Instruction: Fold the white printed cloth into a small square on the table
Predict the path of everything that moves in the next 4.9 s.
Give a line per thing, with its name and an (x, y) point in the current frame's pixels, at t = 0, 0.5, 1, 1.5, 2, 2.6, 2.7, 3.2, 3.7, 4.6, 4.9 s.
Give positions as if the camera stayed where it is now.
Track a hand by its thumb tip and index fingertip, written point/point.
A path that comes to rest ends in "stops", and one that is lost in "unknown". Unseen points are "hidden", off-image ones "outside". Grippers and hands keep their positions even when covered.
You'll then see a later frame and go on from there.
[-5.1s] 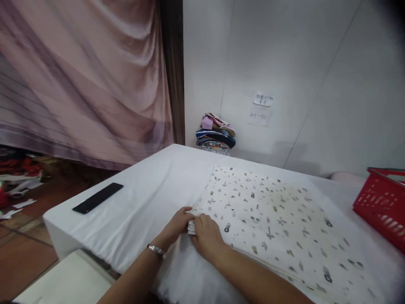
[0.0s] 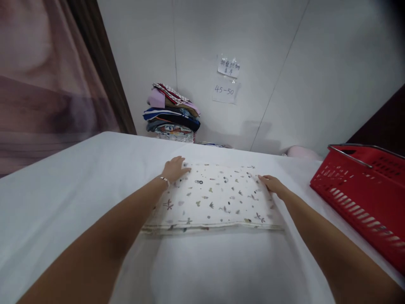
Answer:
white printed cloth: (218, 194) (217, 195) (216, 231) (216, 238) (217, 249) (214, 243) (214, 241) (218, 248) (218, 243) (218, 243) (222, 242)
left hand: (187, 169)/(183, 160) (164, 207)/(151, 200) (148, 246)/(137, 227) (159, 294)/(163, 261) (201, 303)/(207, 273) (228, 274)/(236, 254) (217, 271)/(229, 251) (115, 271)/(136, 247) outside/(185, 274) (183, 270)/(197, 257) (137, 269)/(155, 250)
right hand: (257, 178)/(261, 179) (268, 206)/(271, 200) (292, 258)/(290, 243) (308, 286)/(303, 259) (326, 279)/(308, 255) (327, 261)/(320, 257) (328, 263)/(321, 260) (325, 278)/(328, 286) (324, 267)/(324, 273) (339, 265)/(334, 265) (335, 261)/(333, 266)

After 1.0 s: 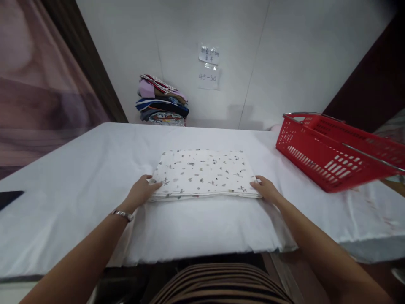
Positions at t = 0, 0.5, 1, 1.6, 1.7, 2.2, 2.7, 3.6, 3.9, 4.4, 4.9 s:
white printed cloth: (204, 173) (203, 173) (203, 174) (201, 172) (201, 172) (203, 173) (203, 169) (203, 170) (205, 169) (203, 160) (203, 163)
left hand: (161, 182)/(151, 176) (172, 199)/(172, 186) (196, 200)/(199, 188) (212, 189)/(216, 180) (205, 189)/(212, 180) (144, 191)/(154, 183) (179, 200)/(186, 188) (185, 189)/(192, 184) (157, 190)/(166, 184) (159, 125)/(160, 127) unknown
right hand: (251, 182)/(253, 178) (256, 189)/(258, 182) (259, 175)/(255, 172) (259, 167)/(258, 169) (259, 168)/(259, 170) (258, 175)/(261, 181) (256, 169)/(259, 175) (261, 163)/(263, 168) (261, 165)/(263, 170) (250, 119)/(251, 122) (237, 107)/(238, 107)

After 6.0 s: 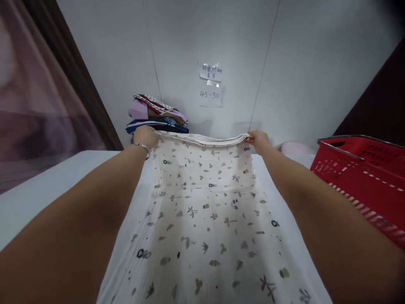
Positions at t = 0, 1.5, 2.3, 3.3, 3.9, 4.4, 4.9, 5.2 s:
white printed cloth: (206, 215) (215, 288) (211, 283) (214, 272) (211, 285) (212, 217) (213, 143) (215, 212)
left hand: (156, 137)/(154, 138) outside outside outside/(105, 294) outside/(105, 294) (110, 186)/(102, 168) (131, 101)/(130, 89) (126, 222)/(131, 204)
right hand: (247, 132)/(251, 133) (310, 291)/(317, 298) (301, 267)/(308, 273) (294, 274)/(299, 275) (309, 294)/(300, 259) (302, 185)/(297, 174) (294, 108)/(293, 108) (301, 207)/(301, 203)

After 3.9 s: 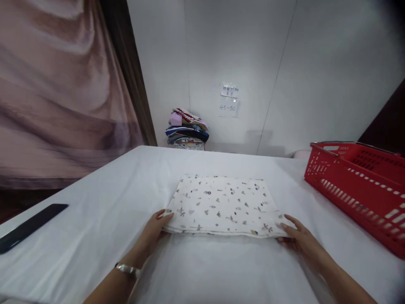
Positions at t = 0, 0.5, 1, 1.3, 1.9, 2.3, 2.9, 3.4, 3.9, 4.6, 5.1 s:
white printed cloth: (224, 203) (226, 172) (229, 138) (228, 171) (228, 200) (229, 202) (229, 202) (229, 202) (230, 205) (225, 200) (225, 196)
left hand: (174, 213)/(169, 209) (179, 153)/(174, 145) (188, 114)/(188, 108) (183, 173)/(183, 167) (175, 213)/(177, 206) (211, 228)/(216, 218) (213, 221)/(218, 216) (208, 225)/(215, 218) (181, 191)/(180, 187) (199, 173)/(195, 170) (202, 171)/(200, 168)
right hand: (280, 223)/(282, 215) (282, 164)/(282, 159) (280, 118)/(280, 118) (282, 179)/(283, 178) (282, 223)/(282, 224) (262, 233)/(254, 223) (262, 226)/(249, 218) (261, 230)/(250, 221) unknown

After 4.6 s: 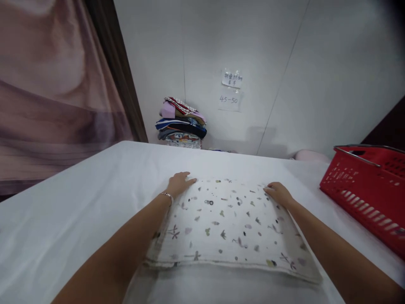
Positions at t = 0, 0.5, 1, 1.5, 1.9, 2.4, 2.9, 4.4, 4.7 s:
white printed cloth: (228, 220) (228, 216) (226, 213) (226, 213) (226, 213) (226, 213) (228, 226) (237, 226) (235, 225)
left hand: (194, 179)/(188, 175) (198, 177)/(195, 172) (221, 191)/(219, 180) (211, 195)/(208, 182) (201, 196)/(199, 184) (194, 216)/(194, 201) (268, 261)/(272, 251) (290, 251)/(286, 254) (289, 252)/(286, 251)
right hand: (265, 188)/(266, 188) (262, 183)/(262, 180) unknown

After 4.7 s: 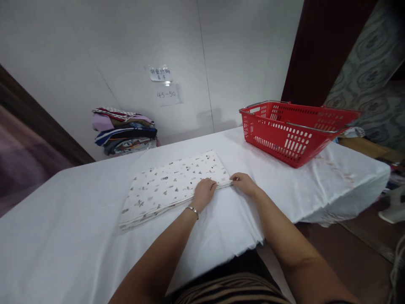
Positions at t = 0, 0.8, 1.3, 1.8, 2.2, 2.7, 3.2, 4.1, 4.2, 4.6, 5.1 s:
left hand: (216, 184)/(218, 185) (206, 189)/(209, 188) (206, 188)/(208, 190) (205, 189)/(207, 190) (206, 189)/(206, 190) (203, 192)/(207, 191) (207, 191)/(208, 192) (208, 193)/(211, 192) (208, 194)/(211, 192) (209, 196)/(212, 194) (205, 194)/(207, 189)
right hand: (233, 183)/(229, 181) (233, 182)/(229, 181) (231, 181)/(230, 182) (230, 183)/(229, 180) (231, 181)/(229, 181) (232, 180)/(229, 180) (231, 180)/(230, 180) (228, 182)/(231, 183) (229, 181)/(230, 182) (232, 180)/(233, 176) (210, 197)/(206, 190)

